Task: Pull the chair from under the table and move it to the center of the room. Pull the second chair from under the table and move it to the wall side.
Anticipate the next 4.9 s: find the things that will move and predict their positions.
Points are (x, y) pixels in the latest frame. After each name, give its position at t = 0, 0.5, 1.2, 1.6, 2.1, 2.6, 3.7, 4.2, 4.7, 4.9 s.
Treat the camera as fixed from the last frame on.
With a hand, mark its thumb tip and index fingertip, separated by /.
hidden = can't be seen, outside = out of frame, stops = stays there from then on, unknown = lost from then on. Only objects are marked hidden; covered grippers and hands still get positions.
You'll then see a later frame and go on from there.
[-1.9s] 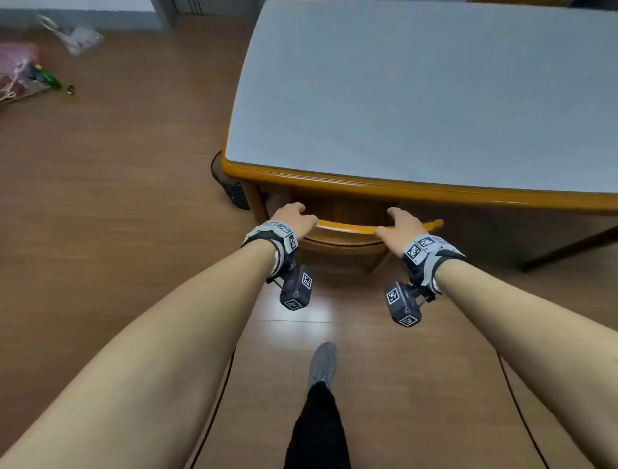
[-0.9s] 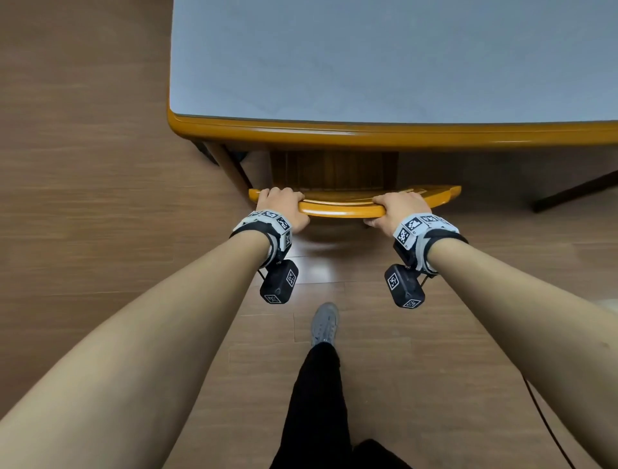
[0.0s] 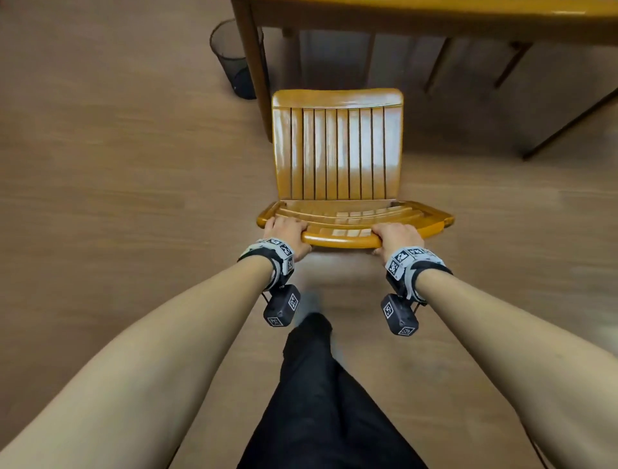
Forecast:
yellow wooden slatted chair: (338, 179) (333, 269) (327, 351) (330, 347) (341, 347) (355, 251) (355, 251) hidden hidden hidden
left hand: (311, 247)/(307, 232) (303, 340)/(301, 315) (302, 427)/(298, 397) (305, 418)/(303, 390) (302, 420)/(301, 403) (114, 373)/(115, 328) outside outside outside outside
right hand: (373, 252)/(377, 244) (377, 342)/(376, 334) (374, 430)/(377, 422) (380, 415)/(381, 400) (374, 421)/(377, 384) (232, 326)/(228, 289) outside outside outside outside

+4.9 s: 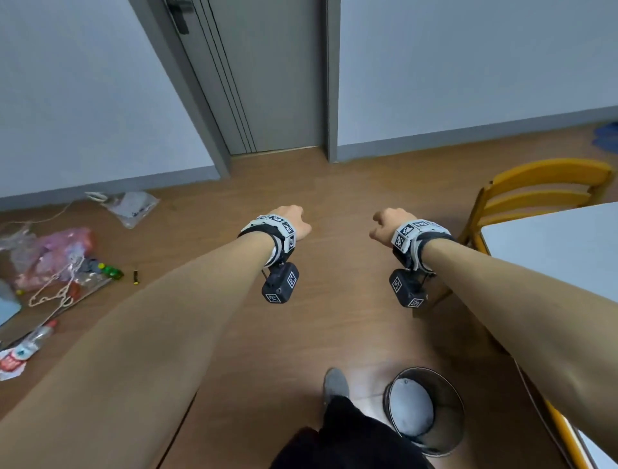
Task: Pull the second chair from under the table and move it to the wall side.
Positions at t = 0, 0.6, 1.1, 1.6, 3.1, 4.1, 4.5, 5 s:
yellow wooden slatted chair: (536, 193) (536, 193) (536, 193) (536, 193) (535, 209) (504, 187) (474, 179) (419, 182)
left hand: (304, 225)/(299, 215) (378, 114)/(379, 112) (470, 99)/(476, 101) (546, 111)/(551, 118) (569, 164)/(576, 177) (486, 129)/(493, 135) (434, 127)/(440, 130) (368, 134)/(375, 135)
right hand: (372, 233)/(375, 220) (430, 142)/(440, 142) (501, 141)/(512, 149) (542, 152)/(556, 164) (528, 169)/(525, 182) (471, 146)/(474, 156) (426, 147)/(435, 156) (369, 159)/(377, 165)

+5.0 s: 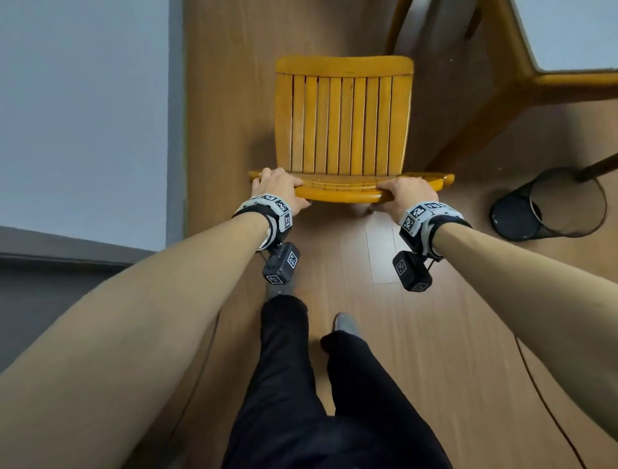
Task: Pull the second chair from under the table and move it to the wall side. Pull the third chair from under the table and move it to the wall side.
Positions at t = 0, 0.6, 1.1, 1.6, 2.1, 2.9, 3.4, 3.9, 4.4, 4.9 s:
yellow wooden slatted chair: (343, 143) (386, 290) (459, 384) (550, 447) (551, 460) (351, 311) stops
left hand: (313, 199)/(304, 187) (384, 358)/(364, 336) (486, 458)/(453, 435) outside outside outside (594, 114)/(550, 114) outside outside outside
right hand: (369, 206)/(375, 195) (445, 332)/(437, 314) (530, 398)/(514, 373) (604, 422)/(576, 395) (614, 426)/(590, 401) outside outside outside outside outside

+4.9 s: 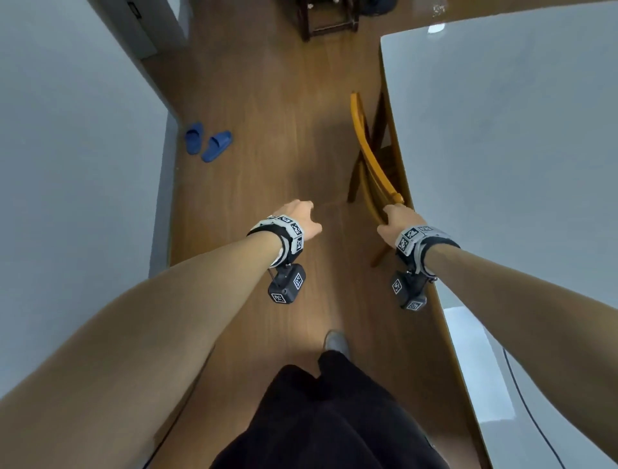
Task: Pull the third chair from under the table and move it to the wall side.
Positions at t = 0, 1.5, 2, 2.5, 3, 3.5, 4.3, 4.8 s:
yellow wooden slatted chair: (377, 164) (351, 153) (333, 151) (306, 137) (284, 113) (271, 79) (284, 34) (289, 27)
left hand: (316, 225)/(311, 206) (320, 135)/(334, 135) (298, 124)/(315, 129) (285, 104)/(296, 112) (282, 82)/(289, 93) (286, 50)/(289, 63) (321, 17)/(317, 31) (325, 12)/(319, 26)
right hand: (381, 224)/(384, 219) (324, 168)/(328, 174) (284, 163)/(290, 165) (257, 137)/(260, 138) (243, 101)/(245, 100) (249, 58)/(251, 66) (293, 10)/(287, 20) (301, 5)/(293, 15)

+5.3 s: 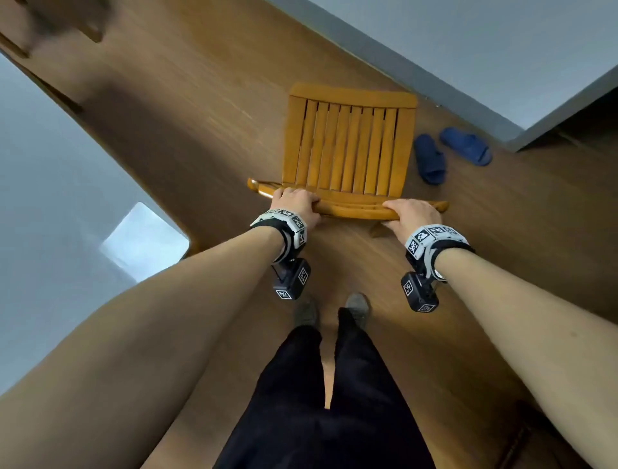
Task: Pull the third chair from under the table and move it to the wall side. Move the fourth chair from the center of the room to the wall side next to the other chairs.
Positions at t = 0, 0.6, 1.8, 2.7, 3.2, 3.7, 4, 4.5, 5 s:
yellow wooden slatted chair: (348, 162) (357, 133) (365, 33) (365, 1) (358, 15) (353, 5) (334, 7) stops
left hand: (319, 213)/(319, 195) (324, 152)/(330, 145) outside outside outside outside outside outside outside
right hand: (383, 220)/(385, 211) (397, 163)/(401, 158) (381, 19)/(387, 20) outside (342, 19)/(346, 16) outside outside outside outside

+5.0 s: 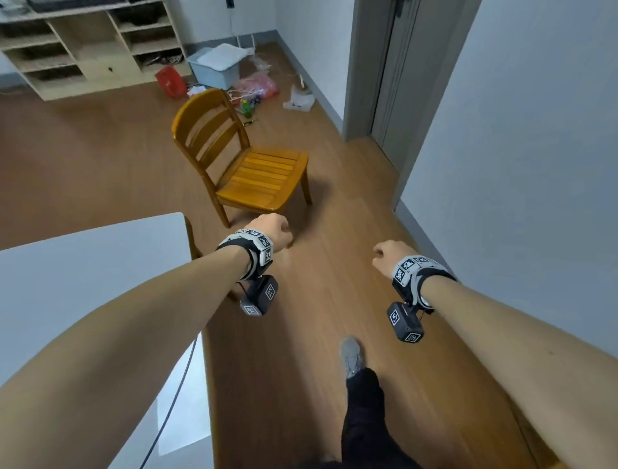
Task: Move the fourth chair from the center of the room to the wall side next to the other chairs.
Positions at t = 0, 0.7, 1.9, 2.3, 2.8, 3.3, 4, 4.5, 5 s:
yellow wooden slatted chair: (246, 169) (246, 169) (246, 169) (246, 169) (246, 169) (250, 170) (251, 174) (261, 169) (274, 185)
left hand: (288, 233)/(287, 229) (194, 134)/(191, 135) (171, 60)/(173, 62) (198, 60)/(205, 63) (199, 77)/(209, 80) (201, 91)/(207, 98) (203, 100)/(205, 108) (218, 90)/(217, 94) (237, 101)/(237, 106)
right hand: (379, 259)/(374, 250) (254, 138)/(252, 136) (211, 76)/(214, 80) (211, 85)/(219, 91) (196, 104)/(206, 111) (184, 109)/(183, 115) (182, 120)/(182, 120) (195, 109)/(198, 111) (213, 120)/(216, 123)

